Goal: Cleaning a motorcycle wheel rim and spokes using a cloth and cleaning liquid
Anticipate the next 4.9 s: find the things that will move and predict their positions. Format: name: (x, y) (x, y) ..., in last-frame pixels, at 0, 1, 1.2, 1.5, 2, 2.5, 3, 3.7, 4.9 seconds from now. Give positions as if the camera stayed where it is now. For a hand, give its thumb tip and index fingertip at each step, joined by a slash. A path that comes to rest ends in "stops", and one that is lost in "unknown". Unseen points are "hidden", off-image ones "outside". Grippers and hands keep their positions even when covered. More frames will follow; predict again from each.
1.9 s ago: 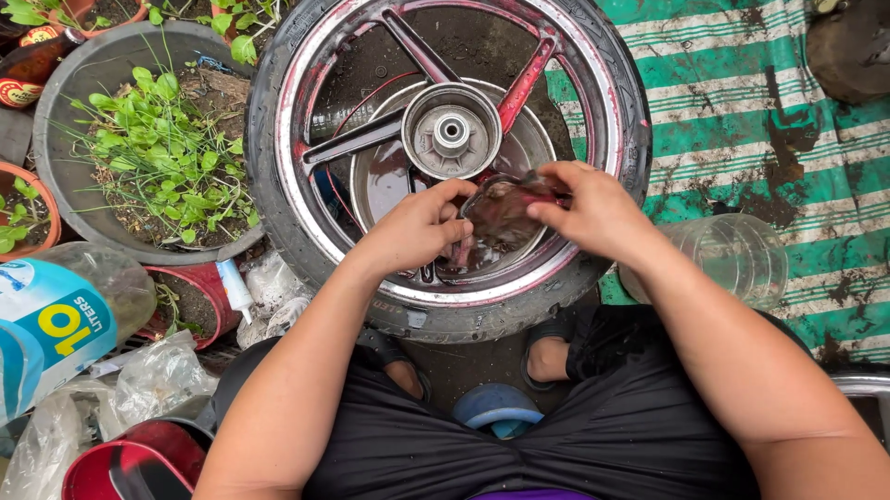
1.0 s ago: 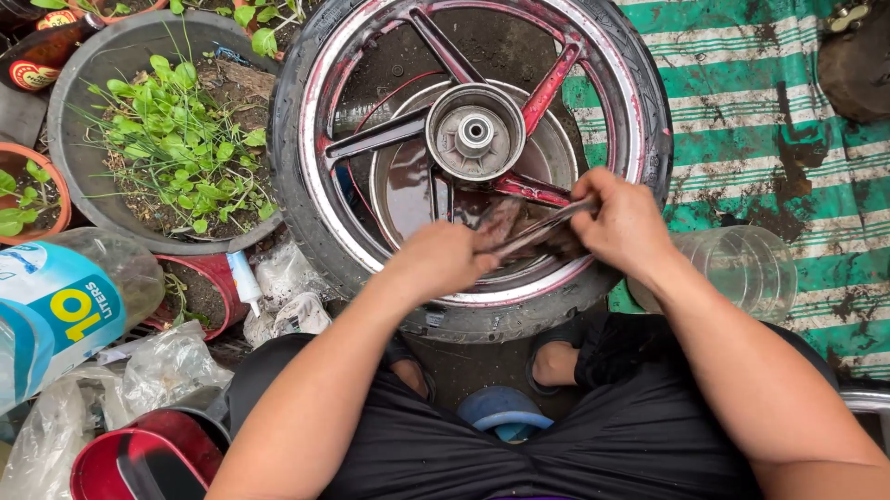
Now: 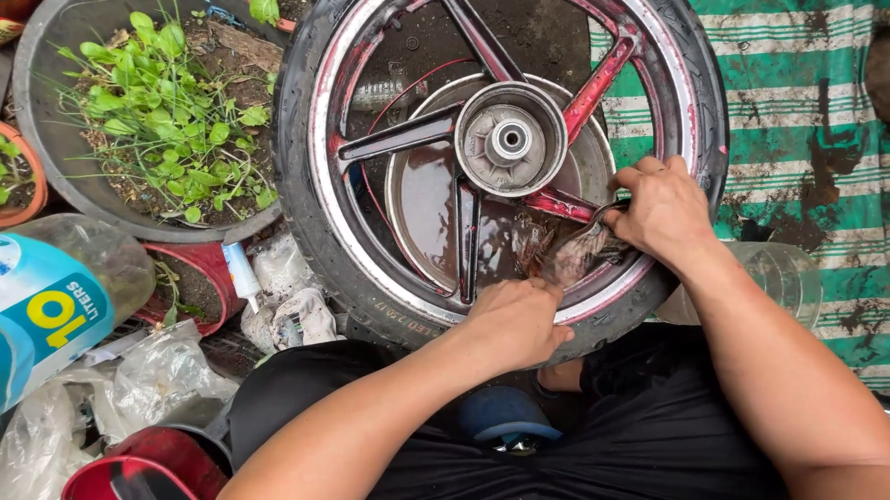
stained brown cloth: (577, 251) (543, 222) (548, 224) (572, 219) (560, 217) (546, 208) (543, 211) (573, 232) (545, 215)
left hand: (562, 331)/(547, 302) (548, 314)/(533, 282) (545, 316)/(529, 284) (549, 298)/(535, 243) (529, 315)/(524, 265) (532, 312)/(526, 260) (530, 315)/(525, 268) (538, 291)/(522, 234) (556, 337)/(545, 295)
right hand: (613, 216)/(619, 194) (573, 175)/(578, 177) (581, 181)/(589, 166) (607, 188)/(605, 211) (543, 257)/(555, 253) (529, 236)/(531, 218) (533, 224)/(531, 215) (592, 261)/(578, 219) (554, 240)/(563, 210)

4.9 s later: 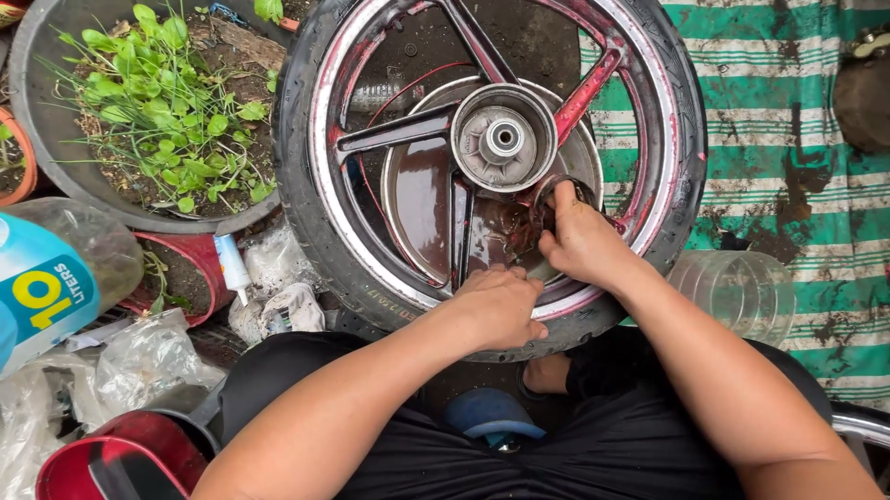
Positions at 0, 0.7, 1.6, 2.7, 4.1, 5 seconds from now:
stained brown cloth: (537, 212) (518, 208) (518, 208) (523, 229) (527, 224) (568, 212)
left hand: (545, 328)/(535, 289) (521, 334)/(518, 292) (500, 324)/(497, 289) (513, 261)/(503, 240) (610, 250)/(577, 241) (600, 198)/(567, 189)
right hand: (544, 237)/(553, 208) (524, 207)/(531, 210) (536, 201)/(536, 208) (521, 255)/(520, 254) (646, 210)/(633, 201) (681, 196)/(653, 183)

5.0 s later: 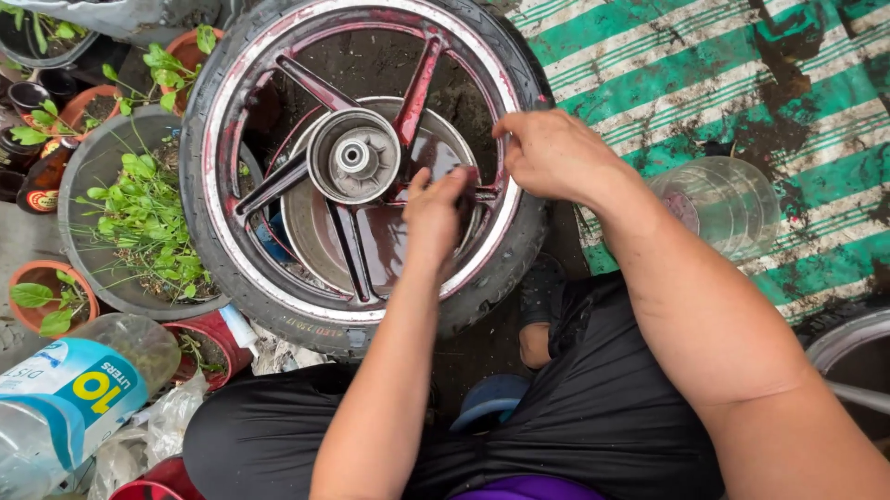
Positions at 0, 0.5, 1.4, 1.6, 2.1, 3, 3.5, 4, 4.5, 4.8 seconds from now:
stained brown cloth: (452, 194) (412, 229) (361, 252) (387, 254) (404, 237) (420, 230) (484, 187) (483, 158) (395, 245) (416, 235)
left hand: (467, 173)/(451, 173) (377, 168)/(423, 213) (308, 236)/(313, 221) (405, 206)/(382, 195) (538, 222)/(487, 201) (474, 171)/(457, 158) (492, 194)/(496, 169) (484, 161)/(476, 132) (347, 233)/(360, 237) (392, 224)/(399, 223)
right hand: (518, 146)/(501, 142) (435, 204)/(395, 178) (463, 178)/(461, 161) (468, 175)/(467, 161) (474, 176)/(471, 162) (503, 164)/(487, 160) (531, 136)/(507, 133) (518, 136)/(498, 129) (485, 172)/(470, 168) (480, 202)/(490, 192)

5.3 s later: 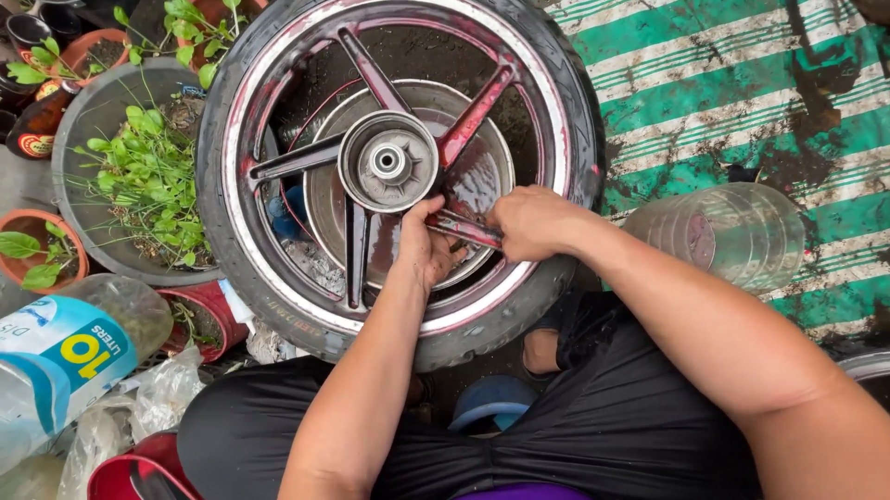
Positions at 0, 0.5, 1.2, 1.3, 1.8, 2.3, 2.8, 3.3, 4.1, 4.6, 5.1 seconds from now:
motorcycle wheel with red spokes: (389, 162) (387, 134) (395, 140) stops
stained brown cloth: (452, 254) (452, 225) (454, 219) (452, 236) (464, 249) (460, 261) (462, 258) (459, 225) (469, 220) (464, 214) (482, 219)
left hand: (444, 201)/(454, 204) (431, 180)/(439, 203) (375, 208)/(383, 215) (361, 217)/(376, 216) (358, 228)/(370, 215) (347, 249)/(357, 224) (379, 237)/(379, 214) (345, 230)/(344, 199) (440, 236)/(437, 177) (426, 231)/(427, 224) (453, 251)/(466, 226)
right hand: (509, 238)/(514, 239) (470, 273)/(468, 271) (428, 205)/(436, 218) (423, 213)/(430, 224) (482, 271)/(476, 264) (474, 280)/(470, 269) (461, 277)/(467, 265) (471, 246)/(448, 217) (496, 233)/(463, 186) (502, 209)/(503, 203) (507, 204)/(499, 175)

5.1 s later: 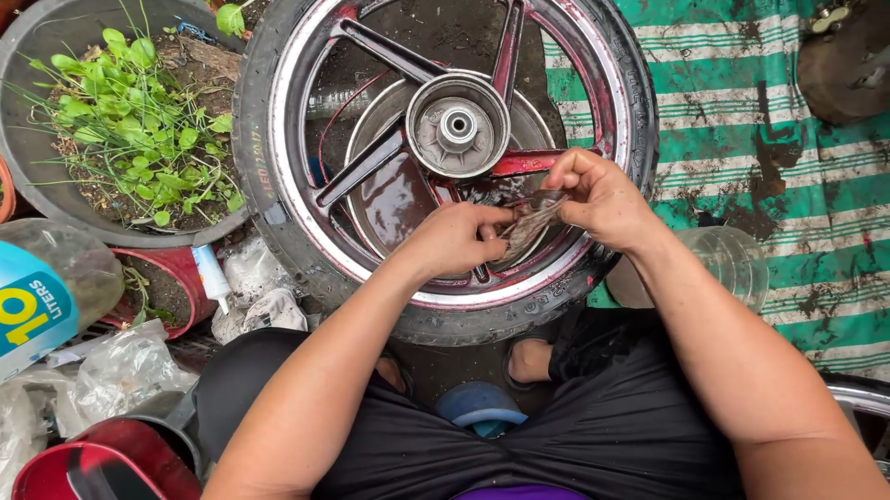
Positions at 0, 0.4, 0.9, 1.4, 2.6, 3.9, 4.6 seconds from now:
stained brown cloth: (530, 222) (521, 234) (499, 197) (530, 232) (506, 198) (508, 182) (503, 182)
left hand: (503, 249)/(512, 226) (505, 232)/(496, 220) (472, 164)/(480, 155) (500, 249)/(494, 244) (516, 306)/(514, 284) (500, 306)/(501, 281) (491, 315)/(489, 286)
right hand: (552, 211)/(555, 182) (554, 223)/(528, 186) (532, 228)/(545, 219) (557, 221)/(551, 209) (522, 186)/(512, 170) (527, 202)/(510, 179) (502, 204)/(507, 186)

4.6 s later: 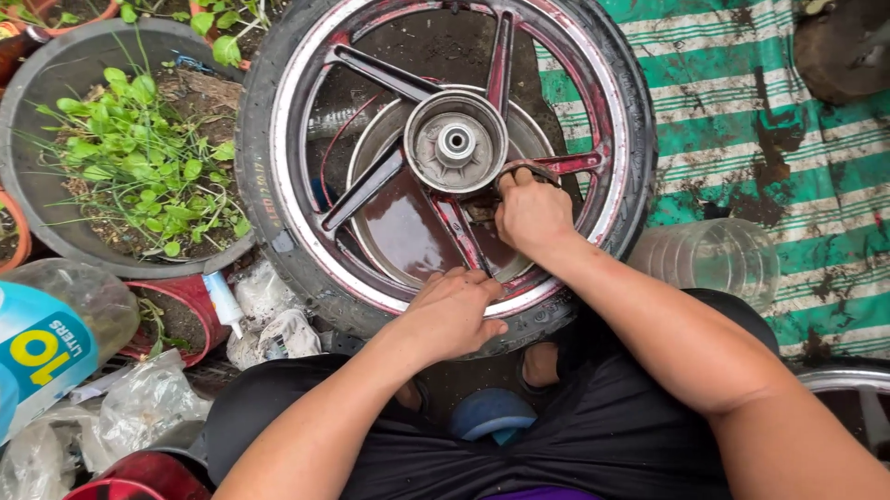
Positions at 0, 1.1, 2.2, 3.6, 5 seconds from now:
stained brown cloth: (503, 189) (508, 183) (495, 196) (505, 228) (522, 220)
left hand: (500, 325)/(497, 295) (477, 299)/(468, 269) (446, 257)/(441, 232) (500, 236)/(500, 188) (477, 223)/(477, 207)
right hand: (504, 211)/(508, 192) (528, 189)/(524, 188) (506, 199)/(505, 198) (511, 226)/(509, 224) (548, 200)/(555, 170)

